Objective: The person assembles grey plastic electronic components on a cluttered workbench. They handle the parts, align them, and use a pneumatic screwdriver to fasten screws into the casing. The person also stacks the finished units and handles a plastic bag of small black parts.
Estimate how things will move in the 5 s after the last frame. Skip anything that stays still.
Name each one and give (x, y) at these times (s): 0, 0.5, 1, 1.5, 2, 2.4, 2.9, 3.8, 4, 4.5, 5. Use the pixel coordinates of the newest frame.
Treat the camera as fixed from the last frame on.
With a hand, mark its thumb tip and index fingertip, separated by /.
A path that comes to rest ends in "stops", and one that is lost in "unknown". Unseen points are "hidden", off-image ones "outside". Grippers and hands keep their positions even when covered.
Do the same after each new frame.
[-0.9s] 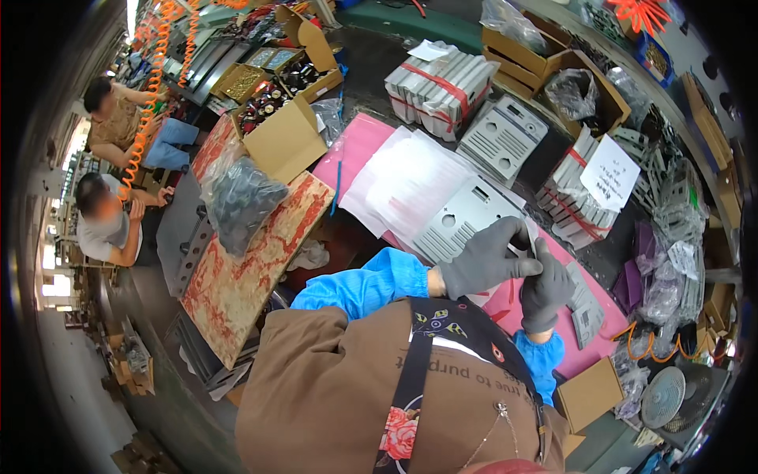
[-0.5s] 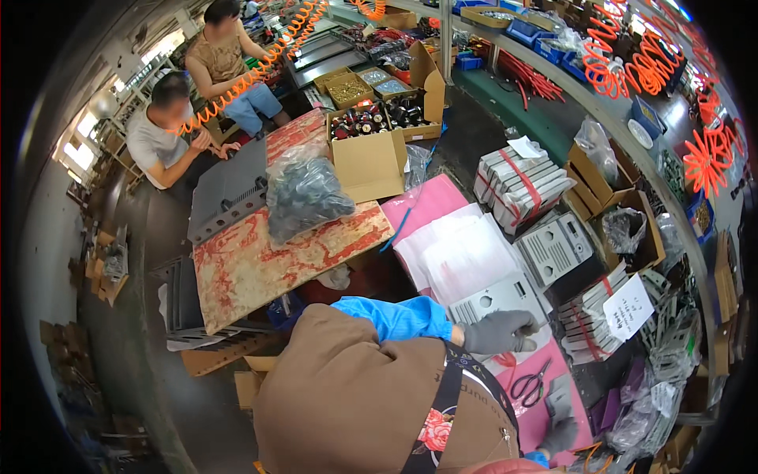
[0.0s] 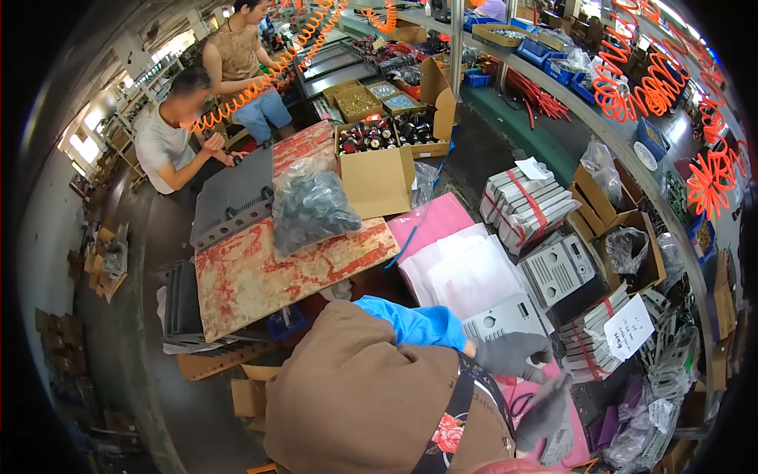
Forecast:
grey control panel sticker: (552, 389) (536, 345) (540, 330) (536, 339) (558, 331) (522, 303) (524, 327) (545, 337) (544, 340) (519, 341) (530, 326)
white sticker backing paper: hidden hidden hidden (519, 315) (485, 263) stops
left hand: (540, 379)/(544, 359) (528, 350)/(527, 333) (532, 330)/(527, 326) (506, 299)/(510, 302) (471, 250)/(465, 246) (531, 297)/(516, 299) (528, 327)/(516, 327) (521, 328)/(517, 320) (519, 326)/(514, 317) (503, 322)/(500, 319) (515, 303)/(508, 303)
right hand: (552, 390)/(570, 377) (524, 352)/(539, 335) (532, 338)/(551, 324) (561, 359)/(550, 348) (580, 336)/(581, 339) (524, 307)/(528, 305) (517, 332)/(526, 330) (559, 364)/(550, 359) (554, 372)/(549, 365) (530, 378)/(527, 373) (537, 352)/(533, 360)

